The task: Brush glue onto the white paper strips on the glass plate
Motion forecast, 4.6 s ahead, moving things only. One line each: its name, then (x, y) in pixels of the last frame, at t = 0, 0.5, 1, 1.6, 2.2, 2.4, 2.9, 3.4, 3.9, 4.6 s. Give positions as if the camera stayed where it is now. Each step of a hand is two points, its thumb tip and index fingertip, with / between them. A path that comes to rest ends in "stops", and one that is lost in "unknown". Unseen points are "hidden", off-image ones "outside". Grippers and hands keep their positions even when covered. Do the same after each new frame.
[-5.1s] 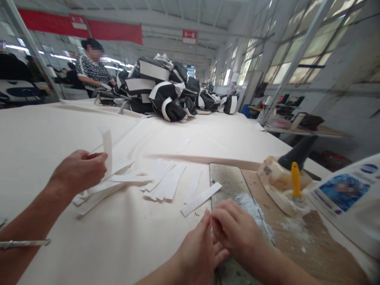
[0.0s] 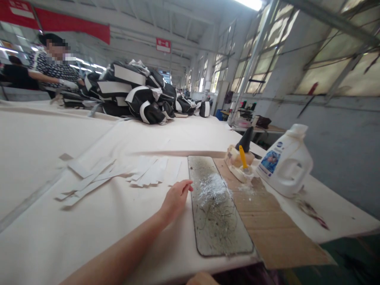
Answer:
white paper strip: (175, 173) (175, 173) (175, 173) (175, 173) (176, 161) (170, 147) (143, 151) (160, 168) stops
left hand: (189, 186)/(194, 184) (174, 169)/(177, 179) (194, 213)/(184, 194) (199, 220)/(184, 197) (187, 207)/(185, 196) (187, 207)/(185, 197) (184, 207)/(185, 197) (170, 184)/(169, 178) (160, 180)/(163, 182) (155, 183)/(162, 182)

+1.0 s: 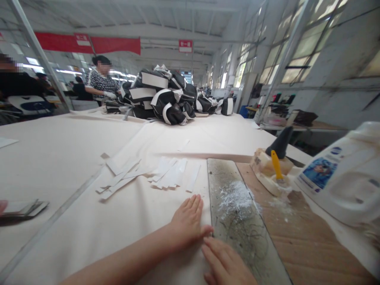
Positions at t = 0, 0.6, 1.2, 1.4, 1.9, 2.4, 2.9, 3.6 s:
white paper strip: (194, 177) (194, 177) (194, 163) (189, 149) (163, 153) (180, 170) stops
left hand: (213, 224)/(203, 200) (219, 235)/(203, 205) (205, 216)/(204, 203) (205, 216)/(204, 204) (203, 215)/(204, 204) (188, 189)/(187, 182) (179, 183)/(182, 185) (174, 186)/(181, 185)

